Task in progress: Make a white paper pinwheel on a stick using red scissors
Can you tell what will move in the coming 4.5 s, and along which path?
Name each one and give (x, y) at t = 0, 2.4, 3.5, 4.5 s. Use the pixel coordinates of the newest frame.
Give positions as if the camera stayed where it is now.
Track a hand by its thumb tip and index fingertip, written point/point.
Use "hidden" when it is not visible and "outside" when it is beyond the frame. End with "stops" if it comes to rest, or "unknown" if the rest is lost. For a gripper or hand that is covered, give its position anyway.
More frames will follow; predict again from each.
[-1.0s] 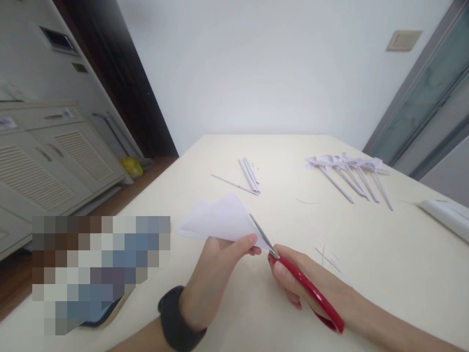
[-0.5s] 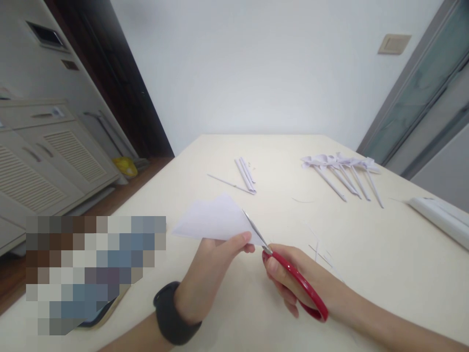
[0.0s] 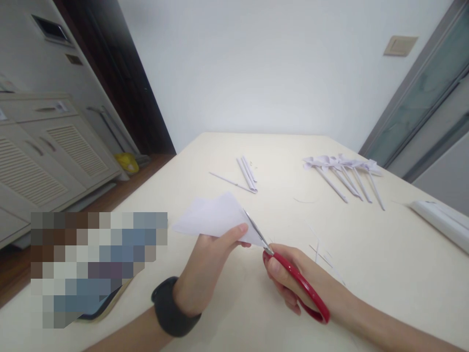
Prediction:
folded white paper triangle: (222, 219) (230, 231) (242, 240) (247, 243)
left hand: (248, 226)/(252, 227) (249, 239)/(255, 231) (242, 218)/(236, 231) (247, 223)/(243, 237)
right hand: (265, 263)/(279, 281) (261, 268)/(277, 292) (270, 266)/(286, 276) (267, 262)/(280, 280)

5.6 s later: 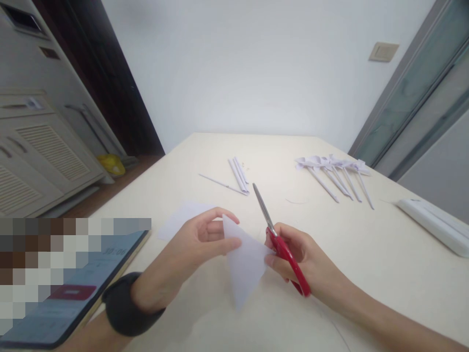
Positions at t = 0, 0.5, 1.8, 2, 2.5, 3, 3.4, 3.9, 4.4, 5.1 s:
red-handled scissors: (278, 244) (278, 244) (277, 247) (280, 240) (293, 220) (280, 240) (280, 238) (306, 210) (291, 255) (281, 263)
folded white paper triangle: (244, 262) (241, 295) (242, 331) (243, 321) (241, 301) (250, 310) (256, 305) (250, 282) (223, 238) (218, 239)
left hand: (242, 239)/(241, 230) (251, 252)/(246, 262) (259, 274)/(252, 292) (261, 277)/(249, 291) (255, 257)/(243, 277) (262, 269)/(256, 296) (258, 271)/(241, 298) (255, 256)/(245, 280) (234, 232)/(237, 209) (229, 232)/(230, 204)
right hand: (262, 256)/(276, 257) (262, 267)/(272, 255) (264, 273)/(270, 256) (267, 264)/(274, 250) (281, 242)/(285, 233) (268, 271)/(274, 249) (268, 271)/(274, 250) (290, 225)/(294, 219) (307, 282)/(275, 273) (272, 282)/(268, 283)

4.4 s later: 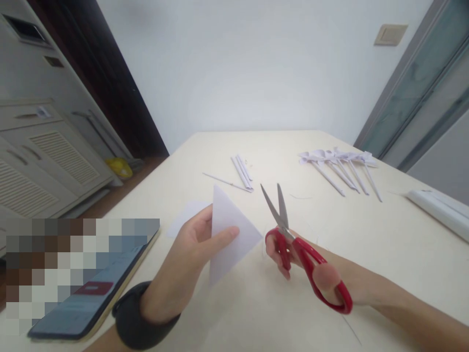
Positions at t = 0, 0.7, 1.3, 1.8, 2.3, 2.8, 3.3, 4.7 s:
red-handled scissors: (297, 249) (287, 257) (288, 258) (287, 257) (287, 256) (287, 260) (285, 255) (285, 263)
folded white paper triangle: (229, 235) (224, 235) (226, 238) (226, 237) (226, 239) (228, 242) (226, 243) (233, 251)
left hand: (240, 228)/(241, 206) (235, 229)/(235, 201) (237, 225)/(238, 202) (238, 226)/(238, 202) (239, 229)/(236, 197) (237, 226)/(243, 209) (236, 226)/(243, 210) (246, 227)/(248, 222)
right hand: (313, 275)/(281, 267) (279, 276)/(275, 276) (276, 268)/(283, 278) (273, 276)/(288, 279) (275, 272)/(296, 282) (278, 272)/(297, 282) (272, 264)/(297, 279) (266, 275)/(290, 288)

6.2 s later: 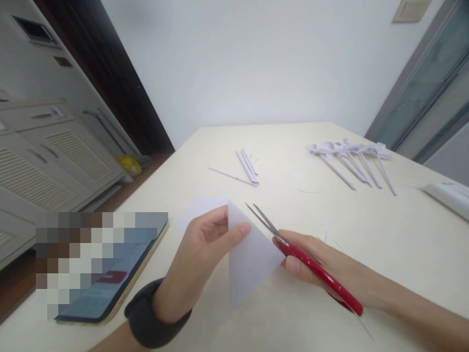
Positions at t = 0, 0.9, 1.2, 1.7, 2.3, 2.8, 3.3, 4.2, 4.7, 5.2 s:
red-handled scissors: (295, 254) (292, 261) (289, 259) (296, 255) (292, 259) (291, 259) (300, 240) (293, 259) stops
folded white paper triangle: (248, 255) (249, 259) (250, 262) (257, 270) (257, 271) (257, 272) (254, 263) (249, 254) (249, 257) (250, 259)
left hand: (250, 223)/(256, 221) (254, 227)/(261, 224) (255, 228)/(261, 228) (261, 235)/(266, 237) (262, 236)/(264, 241) (264, 234)/(269, 236) (260, 230)/(265, 228) (256, 225)/(263, 221) (256, 226)/(265, 216) (256, 227)/(265, 217)
right hand: (280, 263)/(292, 269) (273, 266)/(298, 283) (274, 264)/(298, 284) (284, 266)/(297, 273) (275, 276)/(297, 284) (274, 270)/(302, 287) (287, 239)/(309, 271) (276, 276)/(299, 279) (274, 265)/(303, 282) (273, 264)/(302, 289)

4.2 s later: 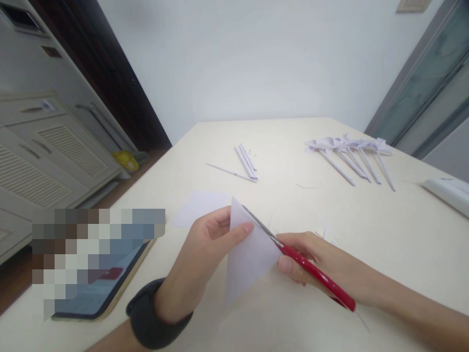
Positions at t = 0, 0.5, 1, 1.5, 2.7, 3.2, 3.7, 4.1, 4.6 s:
red-handled scissors: (292, 254) (292, 256) (291, 255) (305, 231) (293, 256) stops
folded white paper triangle: (247, 250) (247, 253) (248, 254) (247, 252) (251, 260) (251, 259) (251, 261) (251, 261) (249, 254)
left hand: (254, 220)/(261, 216) (254, 221)/(263, 211) (254, 222)/(263, 213) (253, 220)/(261, 209) (260, 228)/(264, 227) (260, 229)/(264, 228) (260, 228)/(264, 228) (260, 226)/(265, 224) (253, 224)/(260, 223)
right hand: (275, 272)/(298, 275) (272, 261)/(302, 278) (271, 259)/(301, 284) (304, 225)/(302, 255) (274, 271)/(303, 286) (273, 267)/(305, 290) (275, 266)/(306, 291) (273, 263)/(307, 286) (273, 267)/(300, 279)

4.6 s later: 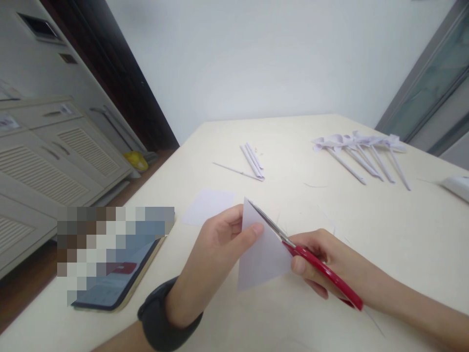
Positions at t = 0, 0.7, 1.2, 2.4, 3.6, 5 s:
red-handled scissors: (300, 253) (312, 252) (307, 255) (310, 237) (317, 214) (308, 215)
folded white paper triangle: (259, 252) (251, 261) (279, 283) (269, 272) (260, 246) (270, 236)
left hand: (263, 223)/(270, 221) (249, 209)/(252, 238) (265, 233)/(266, 256) (262, 224)/(259, 248) (277, 242)/(266, 250) (276, 256)/(266, 213)
right hand: (283, 266)/(310, 279) (308, 257)/(313, 280) (295, 261)/(308, 283) (293, 239)/(318, 273) (298, 231)/(299, 232) (294, 224)/(297, 226)

